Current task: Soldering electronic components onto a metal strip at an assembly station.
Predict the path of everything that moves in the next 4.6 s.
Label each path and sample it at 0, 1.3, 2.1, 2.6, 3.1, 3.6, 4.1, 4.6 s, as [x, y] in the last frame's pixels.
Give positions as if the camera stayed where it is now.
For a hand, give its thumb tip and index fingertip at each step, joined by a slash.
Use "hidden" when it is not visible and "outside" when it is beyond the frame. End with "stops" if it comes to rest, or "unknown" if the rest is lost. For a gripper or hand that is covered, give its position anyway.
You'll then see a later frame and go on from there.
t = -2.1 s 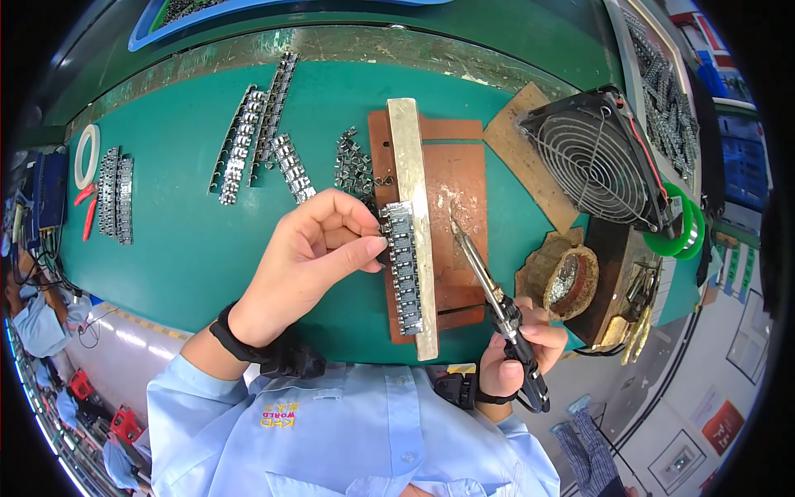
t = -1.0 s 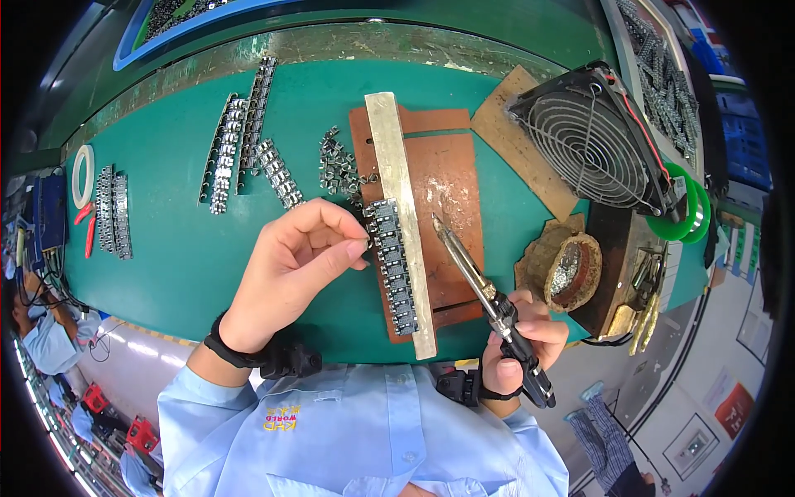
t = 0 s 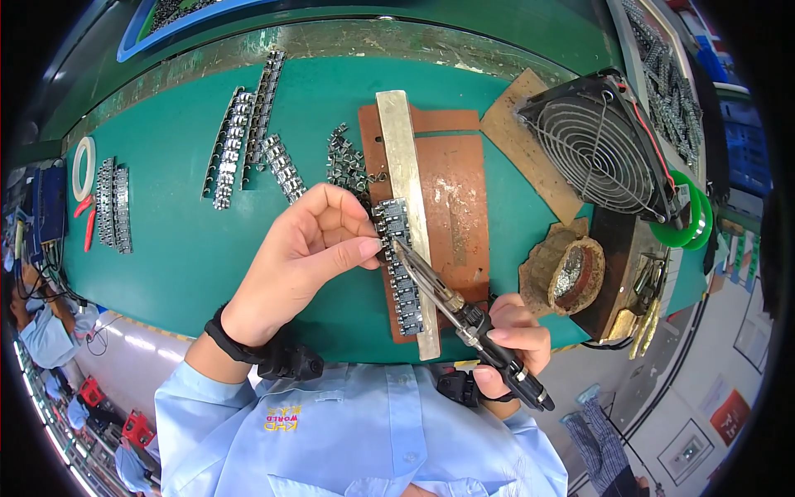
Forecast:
soldering iron with black handle: [472, 326] hidden [478, 323] [456, 330] [452, 333] [488, 336] [475, 359] [560, 361]
left hand: [372, 244]/[362, 220] [360, 245]/[351, 221] [361, 245]/[352, 222] [358, 244]/[348, 222] [351, 249]/[342, 227] [334, 246]/[329, 232] [346, 275]/[354, 277] [349, 260]/[359, 264]

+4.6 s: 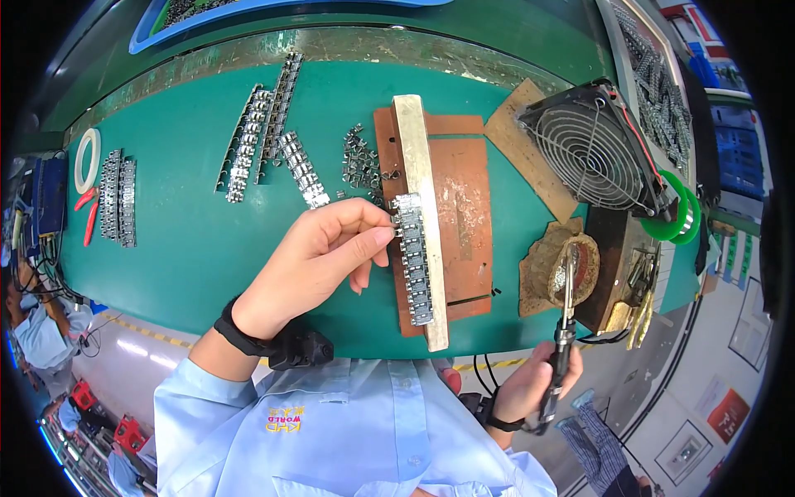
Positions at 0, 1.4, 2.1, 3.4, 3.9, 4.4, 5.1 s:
soldering iron with black handle: [564, 335] [463, 296] [468, 300] [476, 298] [469, 305] [550, 331] [506, 315]
left hand: [385, 234]/[390, 240] [384, 213]/[385, 222] [393, 214]/[393, 223] [395, 212]/[395, 221] [391, 214]/[391, 223] [395, 223]/[397, 232] unknown
right hand: [538, 365]/[566, 346] [451, 335]/[486, 301] [460, 340]/[494, 305] [461, 338]/[497, 304] [461, 350]/[497, 314] [516, 354]/[551, 346] [485, 363]/[522, 328]

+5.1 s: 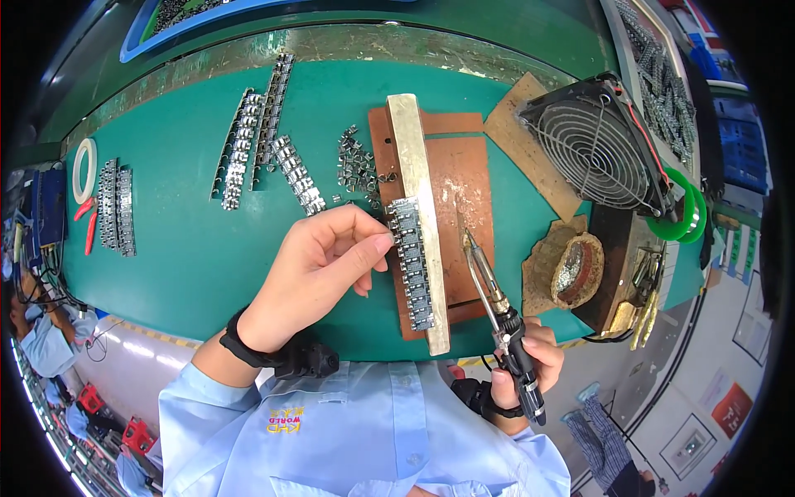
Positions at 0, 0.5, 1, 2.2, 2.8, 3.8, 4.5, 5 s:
soldering iron with black handle: [508, 327] [512, 321] [519, 304] [525, 315] [528, 306] [521, 302] [488, 333] [468, 328]
small metal connector: hidden hidden hidden hidden [415, 250] [421, 251] [405, 248] [398, 245]
right hand: [486, 376]/[525, 341] [489, 370]/[529, 333] [496, 343]/[532, 315] [506, 357]/[540, 326] [510, 350]/[542, 317] [504, 346]/[536, 314] [478, 370]/[513, 338] [460, 366]/[491, 332]

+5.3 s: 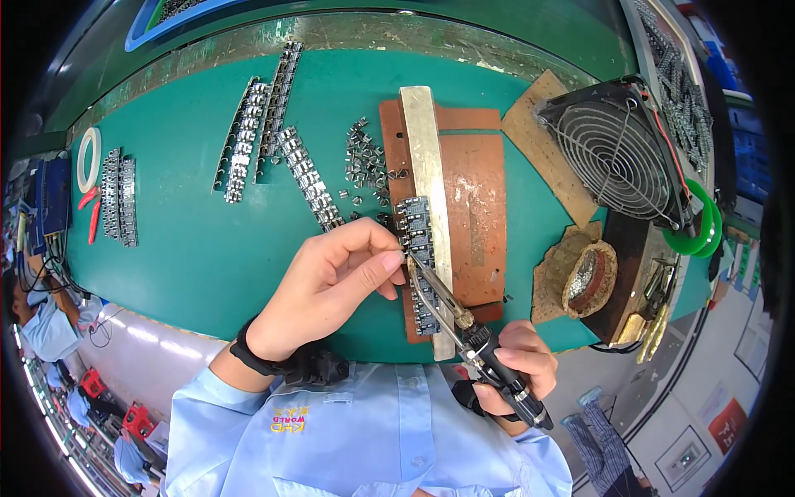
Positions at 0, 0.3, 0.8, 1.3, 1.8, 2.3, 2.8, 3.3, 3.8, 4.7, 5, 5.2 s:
soldering iron with black handle: [477, 344] [482, 345] [497, 355] [477, 355] [474, 359] [534, 330] [537, 347] [538, 349] [540, 336] [539, 329] stops
small metal connector: [405, 253] [407, 254] [404, 256] [400, 259] [399, 260] [412, 274] hidden hidden hidden hidden hidden hidden
small metal connector: hidden hidden hidden hidden hidden hidden hidden [395, 323] [432, 292] [436, 285] stops
right hand: [467, 383]/[502, 351] [473, 392]/[506, 354] [477, 397]/[519, 365] [463, 393]/[498, 366] [460, 394]/[499, 369] [499, 368]/[547, 343] [502, 381]/[549, 363] [507, 384]/[550, 361] [508, 372]/[552, 348] unknown

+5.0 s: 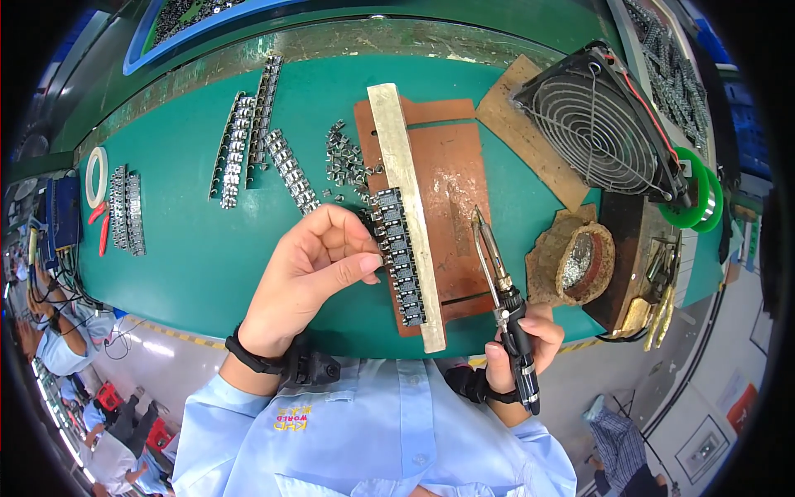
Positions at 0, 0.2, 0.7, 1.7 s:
soldering iron with black handle: [509, 308] [510, 308] [510, 309] [441, 352]
small metal connector: [383, 257] [384, 259] [387, 261] [364, 260]
left hand: [373, 260]/[364, 241] [375, 261]/[364, 240] [374, 263]/[363, 250] [355, 265]/[348, 254]
right hand: [477, 345]/[522, 322] [478, 345]/[523, 322] [475, 347]/[520, 322] [421, 386]/[457, 363]

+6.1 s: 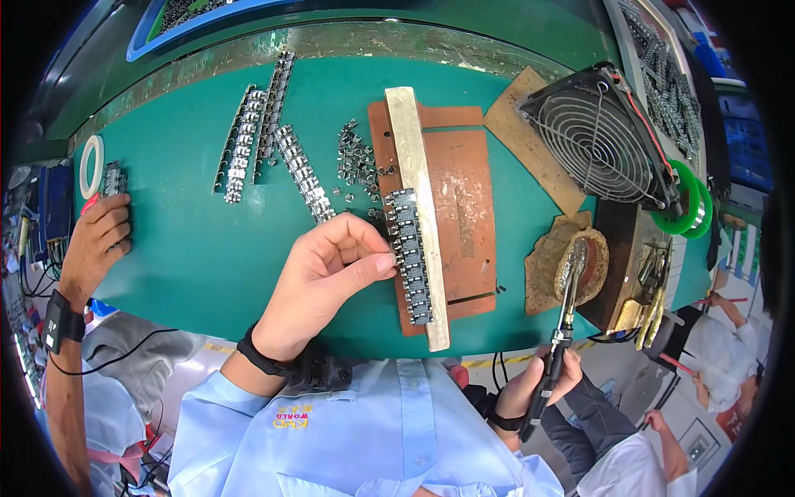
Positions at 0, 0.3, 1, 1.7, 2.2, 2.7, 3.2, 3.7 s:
soldering iron with black handle: [560, 340] [488, 352] [499, 330] [508, 309] [521, 325] [533, 331] [527, 325] [525, 320]
left hand: [388, 260]/[383, 252] [385, 264]/[380, 259] [377, 259]/[370, 251] [384, 263]/[379, 255] [318, 250]/[311, 237] [368, 249]/[366, 236] [406, 295]/[404, 280] [416, 292]/[408, 277]
right hand: [538, 367]/[568, 359] [468, 395]/[510, 357] unknown

